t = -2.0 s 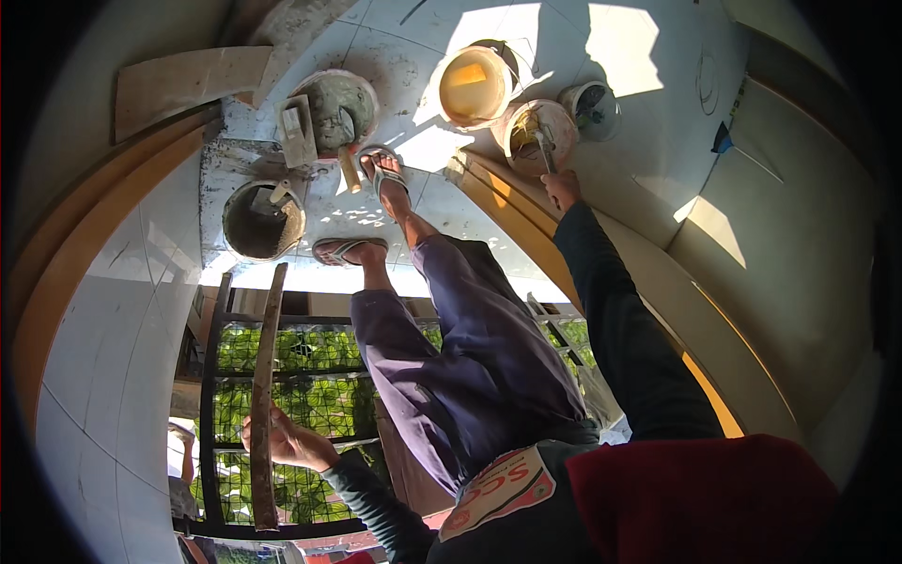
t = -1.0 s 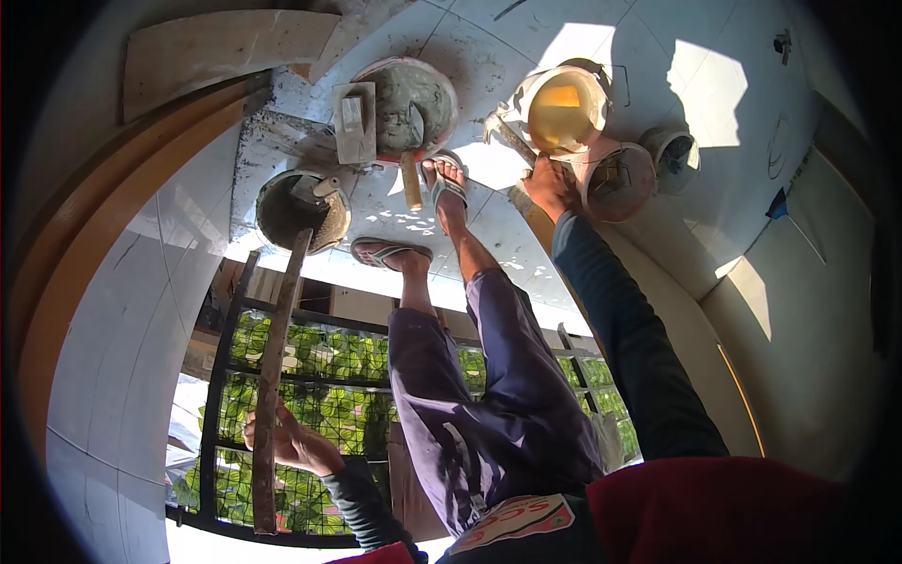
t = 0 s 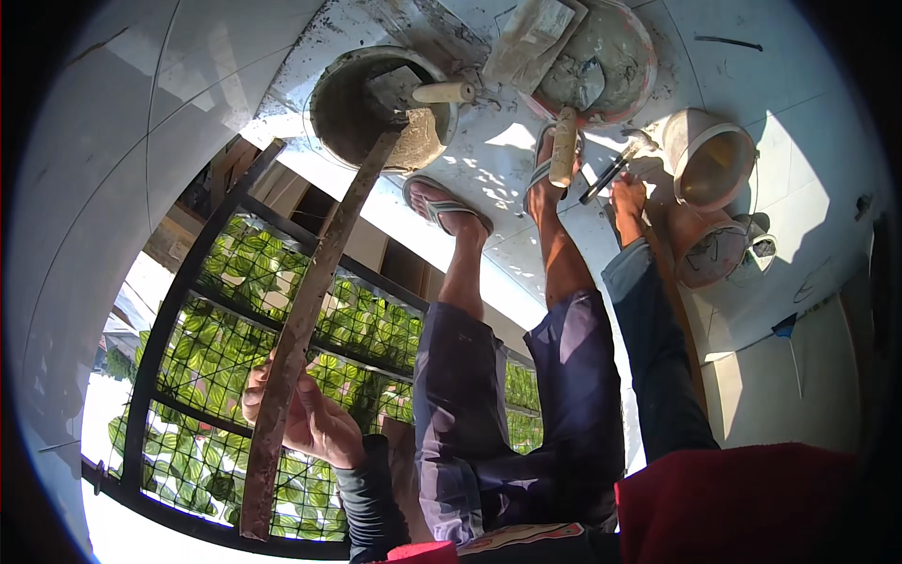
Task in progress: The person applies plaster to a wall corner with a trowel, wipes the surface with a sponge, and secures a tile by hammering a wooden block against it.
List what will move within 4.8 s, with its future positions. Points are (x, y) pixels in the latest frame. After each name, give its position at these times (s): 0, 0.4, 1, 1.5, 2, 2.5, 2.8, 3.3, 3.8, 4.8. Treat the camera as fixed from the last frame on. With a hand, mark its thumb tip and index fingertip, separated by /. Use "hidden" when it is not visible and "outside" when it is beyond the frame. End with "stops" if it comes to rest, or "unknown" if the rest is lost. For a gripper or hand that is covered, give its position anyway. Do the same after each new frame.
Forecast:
long metal straightedge bar: (307, 303) (327, 260) (277, 266) (254, 279) (282, 282) (286, 284) (300, 284) (312, 283) (311, 284) (309, 270)
square-bladed trowel with wooden handle: (409, 93) (410, 93) (400, 217) (370, 307) (386, 263) (396, 233) (422, 165) (399, 169) (411, 136) (429, 115)
left hand: (303, 381)/(270, 387) (338, 285)/(308, 288) (278, 348)/(246, 328) (239, 369)/(235, 324) (270, 374)/(269, 337) (271, 377)/(272, 346) (292, 384)/(291, 353) (318, 387)/(313, 361) (330, 393)/(313, 369) (299, 388)/(286, 370)
right hand: (617, 178)/(620, 175) (464, 93)/(459, 77) (471, 305)/(465, 265) (408, 405)/(418, 357) (433, 340)/(431, 308) (442, 293)/(438, 262) (461, 219)/(454, 193) (435, 213)/(443, 199) (444, 180)/(454, 164) (449, 143)/(462, 134)

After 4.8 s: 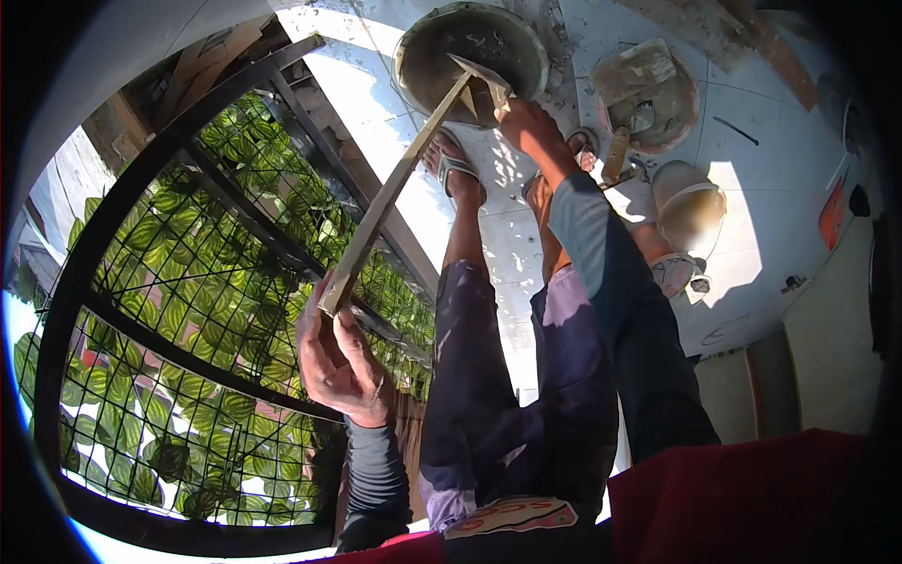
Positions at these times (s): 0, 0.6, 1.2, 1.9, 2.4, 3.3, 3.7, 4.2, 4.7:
long metal straightedge bar: (404, 166) (393, 169) (400, 172) (406, 181) (400, 182) (384, 168) (389, 181) stops
square-bladed trowel with wooden handle: (490, 80) (474, 88) (500, 98) (472, 163) (494, 160) (429, 181) (440, 273) (483, 238) (483, 262)
left hand: (338, 315)/(316, 289) (316, 307)/(296, 285) (347, 303)/(321, 275) (366, 304)/(347, 283) (360, 301)/(337, 277) (310, 296)/(287, 281) (346, 284)/(317, 266) (359, 292)/(335, 275) (364, 285)/(334, 271)
right hand: (499, 111)/(509, 109) (485, 125)/(495, 126) (519, 151)/(525, 148) (505, 238)/(504, 209) (520, 241)/(526, 209) (473, 237)/(471, 217) (489, 340)/(487, 302) (527, 315)/(529, 276) (531, 337)/(528, 300)

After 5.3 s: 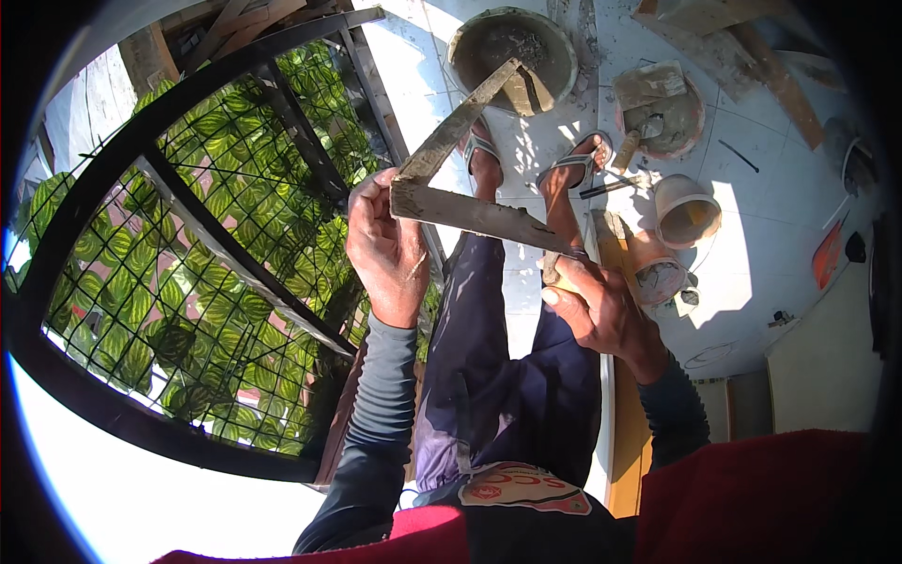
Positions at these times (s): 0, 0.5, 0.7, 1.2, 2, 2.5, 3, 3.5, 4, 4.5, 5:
long metal straightedge bar: (459, 120) (469, 122) (462, 124) (463, 122) (475, 106) (475, 123) (476, 123) (467, 120) (470, 117) (466, 128) (433, 132)
square-bladed trowel with wooden handle: (507, 224) (540, 141) (532, 148) (535, 161) (497, 165) (533, 150) (525, 192) (563, 134) (513, 217) (504, 225) (576, 161)
left hand: (420, 191)/(393, 170) (434, 201)/(409, 186) (418, 205)/(395, 189) (416, 211)/(392, 185) (428, 183)/(413, 168) (436, 212)/(418, 160) (435, 214)/(406, 198) (421, 204)/(410, 166) (436, 189)/(407, 182) (436, 203)/(414, 192) (382, 258)/(360, 245)
right hand: (552, 291)/(553, 258) (559, 203)/(562, 182) (554, 214)/(557, 191) (562, 241)/(565, 209) (542, 237)/(540, 197) (548, 223)/(555, 196) (562, 266)/(561, 230) (568, 207)/(571, 190) (532, 306)/(527, 266) (533, 301)/(535, 264) (576, 236)/(582, 214)

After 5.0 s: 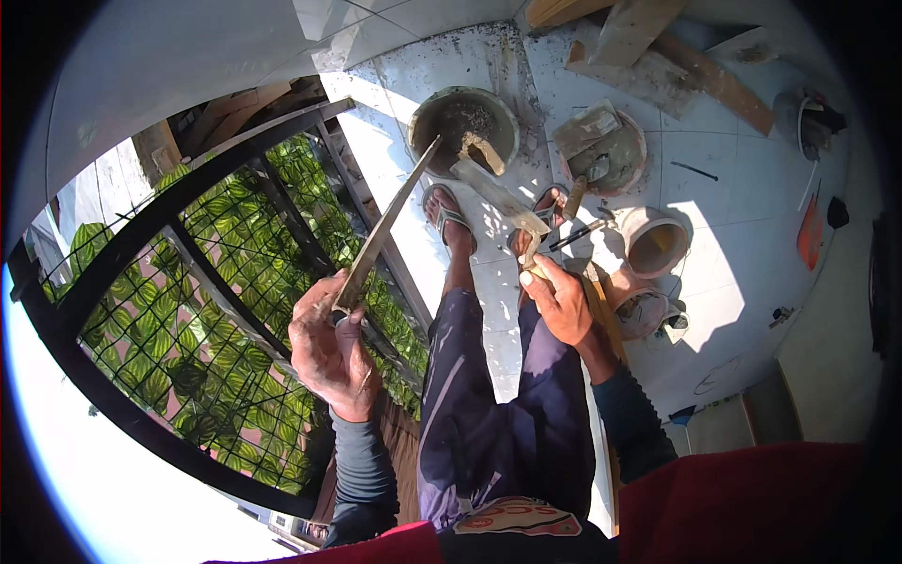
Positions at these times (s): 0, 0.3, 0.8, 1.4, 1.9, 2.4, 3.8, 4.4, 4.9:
long metal straightedge bar: (395, 209) (429, 195) (625, 70) (608, 3) (618, 49) stops
square-bladed trowel with wooden handle: (517, 214) (538, 201) (564, 214) (575, 217) (536, 170) (494, 166) (455, 158) (412, 123) (369, 90)
dark cement-stained bucket: (464, 133) (464, 133) (464, 133) (464, 133) (464, 133) (450, 149) (409, 194) (401, 221) (412, 217)
left hand: (351, 304)/(334, 295) (339, 315)/(307, 292) (637, 53)/(633, 36) outside/(603, 2) (439, 194)/(417, 200) (438, 193)/(426, 180) (401, 256)/(388, 240) (368, 250)/(349, 225) (405, 237)/(394, 221)
right hand: (526, 279)/(531, 260) (539, 268)/(542, 254) (563, 275)/(566, 260) (574, 274)/(572, 267) (539, 226)/(545, 211) (502, 212)/(509, 206) (478, 166)/(484, 175) (444, 138)/(451, 140) (402, 91)/(402, 85)

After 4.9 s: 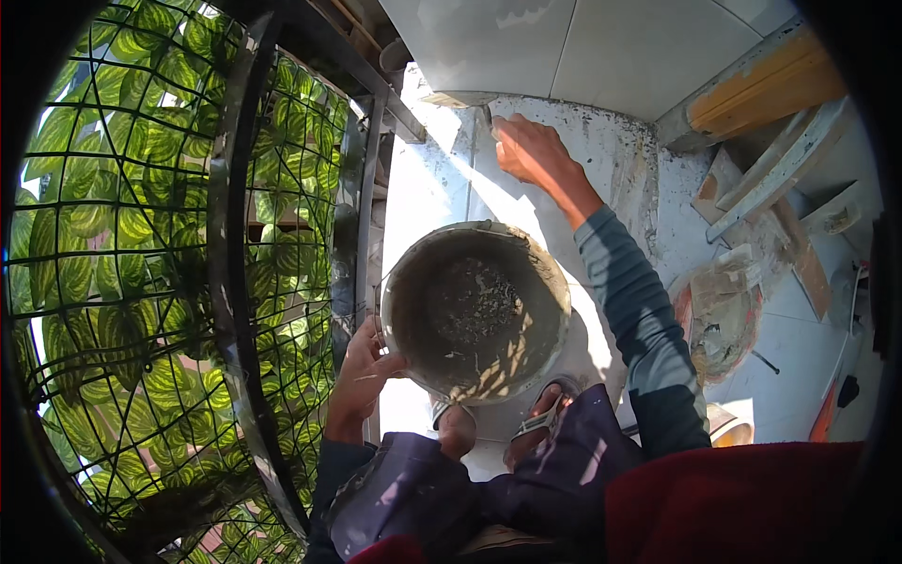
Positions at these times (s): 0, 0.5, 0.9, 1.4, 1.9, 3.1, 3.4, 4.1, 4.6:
square-bladed trowel with wooden handle: (472, 100) (504, 163) (495, 237) (495, 237) (495, 237) (481, 288) (523, 185) (570, 153) (587, 263)
dark cement-stained bucket: (475, 312) (445, 314) (450, 286) (458, 268) (479, 262) (467, 474) (512, 478) (670, 395) (618, 380)
left hand: (407, 356)/(400, 324) (415, 369)/(416, 327) (416, 375)/(415, 343) (419, 373)/(417, 358) (422, 363)/(416, 345) (403, 406)/(407, 349) (400, 405)/(406, 350) (401, 372)/(406, 329) (385, 342)/(378, 312)
right hand: (503, 140)/(505, 135) (558, 194)/(541, 171) (467, 142)/(448, 120) (430, 125)/(411, 112) (434, 123)/(421, 105) (499, 292)/(509, 302) (537, 194)/(530, 206) (582, 166)/(568, 175) (582, 279)/(573, 290)

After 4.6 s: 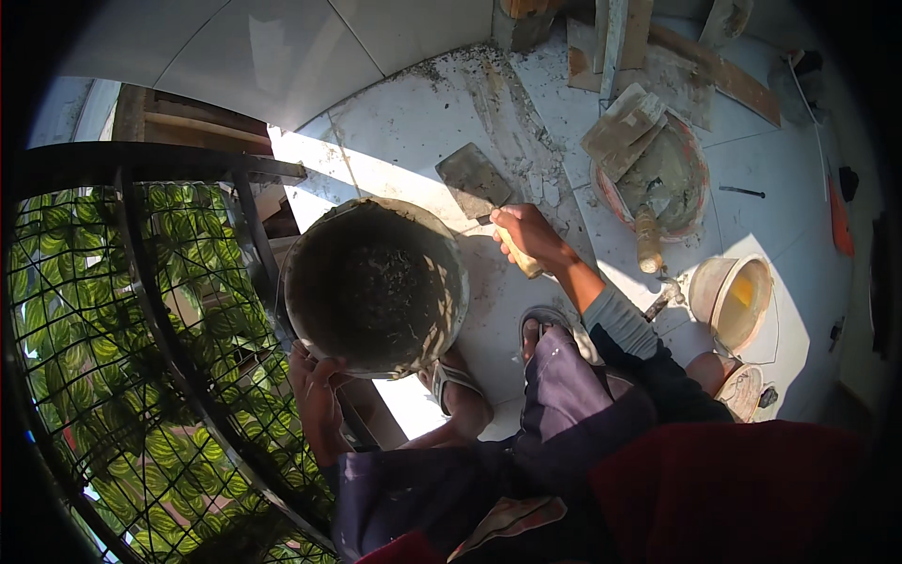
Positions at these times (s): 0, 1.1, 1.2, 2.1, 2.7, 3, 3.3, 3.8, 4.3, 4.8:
square-bladed trowel with wooden handle: (486, 197) (453, 165) (460, 161) (487, 84) (441, 185) (515, 104) (510, 74) (508, 75) (493, 76) (506, 119)
dark cement-stained bucket: (376, 288) (384, 247) (384, 250) (377, 263) (378, 253) (375, 253) stops
left hand: (337, 361)/(323, 339) (341, 296)/(337, 297) (342, 301)/(338, 301) (335, 318)/(329, 317) (327, 290)/(319, 297) (326, 301)/(323, 304) (326, 304)/(324, 307) (329, 309)/(325, 311) stops
right hand: (492, 214)/(493, 228) (491, 212)/(498, 211) (494, 207)/(501, 215) (491, 87)/(490, 97) (493, 210)/(500, 209) (511, 143)/(521, 136) (501, 103)/(512, 98) (493, 103)/(500, 103) (479, 109)/(487, 115) (525, 123)/(512, 134)

